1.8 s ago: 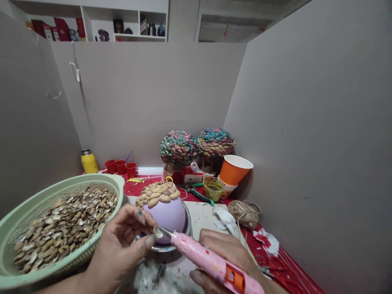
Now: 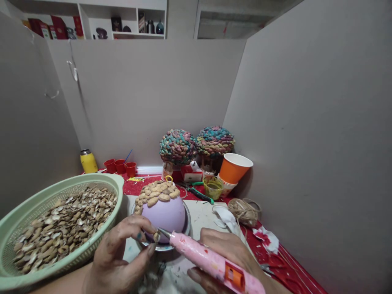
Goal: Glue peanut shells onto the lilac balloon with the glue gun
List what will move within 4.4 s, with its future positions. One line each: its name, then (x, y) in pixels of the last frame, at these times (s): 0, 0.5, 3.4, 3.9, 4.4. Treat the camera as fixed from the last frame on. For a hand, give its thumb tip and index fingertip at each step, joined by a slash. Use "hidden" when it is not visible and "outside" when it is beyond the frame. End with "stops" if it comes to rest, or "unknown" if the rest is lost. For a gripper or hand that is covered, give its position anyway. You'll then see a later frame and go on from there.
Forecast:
pink glue gun: (209, 261) (208, 260) (191, 266) (191, 266) (208, 251)
single peanut shell: (156, 237) (154, 234) hidden hidden (148, 254)
right hand: (191, 263)/(197, 271) (191, 265)/(204, 277) (192, 268)/(199, 268) (193, 269)/(200, 273) (193, 271)/(189, 268)

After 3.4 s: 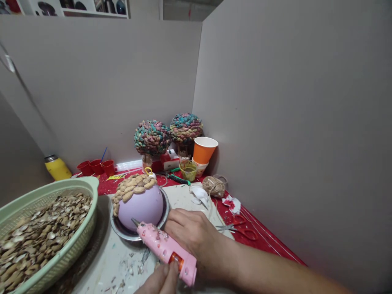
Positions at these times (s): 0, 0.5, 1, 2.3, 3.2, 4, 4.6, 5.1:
pink glue gun: (167, 248) (166, 248) (174, 232) (171, 234) (169, 234) (171, 236) (172, 238) (170, 239)
single peanut shell: hidden hidden (118, 252) (129, 240) (126, 237) (123, 237) (121, 235) (121, 234)
right hand: (167, 249)/(174, 247) (168, 250)/(174, 251) (160, 254)/(160, 251) (157, 256)/(150, 251) (155, 255)/(159, 260) (157, 253)/(168, 262) (157, 256)/(163, 260) (156, 261)/(172, 263)

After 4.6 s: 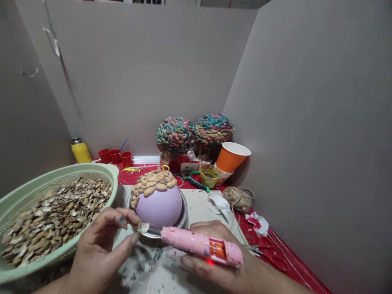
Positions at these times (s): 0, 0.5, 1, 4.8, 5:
pink glue gun: (198, 245) (199, 246) (197, 252) (201, 255) (205, 256)
single peanut shell: (143, 228) (143, 227) (144, 228) (139, 250) (145, 238)
left hand: (134, 230)/(126, 231) (133, 231)/(125, 231) (135, 232)/(126, 232) (133, 252)/(115, 251) (140, 237)/(130, 231)
right hand: (182, 261)/(185, 266) (186, 268)/(198, 273) (181, 269)/(207, 268) (188, 273)/(210, 274) (188, 271)/(211, 274)

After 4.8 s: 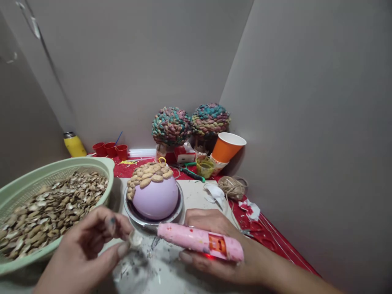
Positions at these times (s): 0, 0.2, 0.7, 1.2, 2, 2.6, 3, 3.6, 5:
pink glue gun: (196, 241) (200, 241) (196, 246) (193, 248) (192, 245) (190, 243) (192, 241) (189, 246) (187, 252)
single peanut shell: (135, 239) (142, 228) (142, 229) (141, 225) (140, 221) (139, 221) (139, 221) (142, 227) (142, 228)
left hand: (129, 242)/(112, 241) (137, 227)/(127, 222) (137, 229)/(123, 228) (136, 226)/(122, 227) (132, 224)/(120, 223) (131, 225)/(118, 225) (131, 225)/(118, 224) (133, 228)/(121, 231) (138, 232)/(131, 225)
right hand: (183, 257)/(204, 257) (183, 256)/(205, 257) (185, 260)/(202, 259) (182, 259)/(198, 261) (183, 253)/(197, 258) (185, 251)/(203, 251) (183, 249)/(202, 251) (185, 253)/(201, 254) (180, 257)/(195, 262)

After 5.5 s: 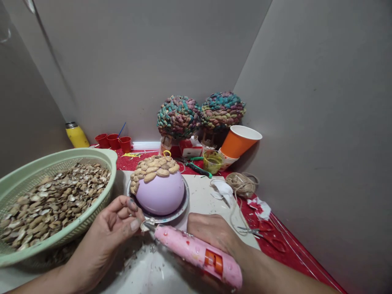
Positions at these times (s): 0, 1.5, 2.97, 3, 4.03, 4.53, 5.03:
pink glue gun: (195, 252) (196, 256) (192, 259) (192, 259) (195, 253) (207, 245) (181, 252)
single peanut shell: (144, 226) (146, 226) (147, 229) (147, 229) (145, 232) (136, 225) (118, 196)
left hand: (141, 218)/(135, 213) (144, 227)/(144, 210) (147, 233)/(142, 216) (148, 233)/(142, 216) (144, 238)/(140, 218) (134, 230)/(130, 211) (119, 211)/(117, 207)
right hand: (186, 260)/(201, 264) (189, 257)/(208, 260) (189, 254)/(206, 264) (190, 252)/(206, 264) (184, 264)/(197, 267) (190, 257)/(207, 259) unknown

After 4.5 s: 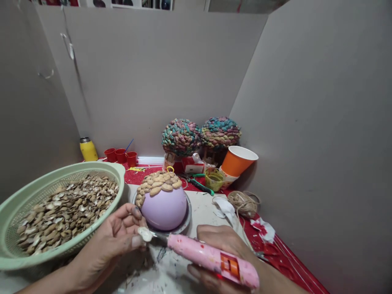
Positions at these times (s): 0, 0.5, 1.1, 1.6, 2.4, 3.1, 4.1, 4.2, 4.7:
pink glue gun: (209, 259) (184, 265) (160, 272) stops
single peanut shell: (145, 234) (132, 205) (138, 196) hidden hidden hidden hidden hidden hidden
lilac balloon partly covered with shells: (163, 201) (163, 201) (163, 201) (165, 204) (166, 204) (167, 204) (167, 205) (167, 205) (167, 210)
left hand: (144, 238)/(139, 221) (132, 218)/(132, 215) (134, 201)/(135, 201) (142, 199)/(144, 198) (148, 199)/(153, 201) (148, 201)/(155, 204) (155, 185)/(162, 173) (155, 186)/(160, 174) (159, 191)/(161, 178)

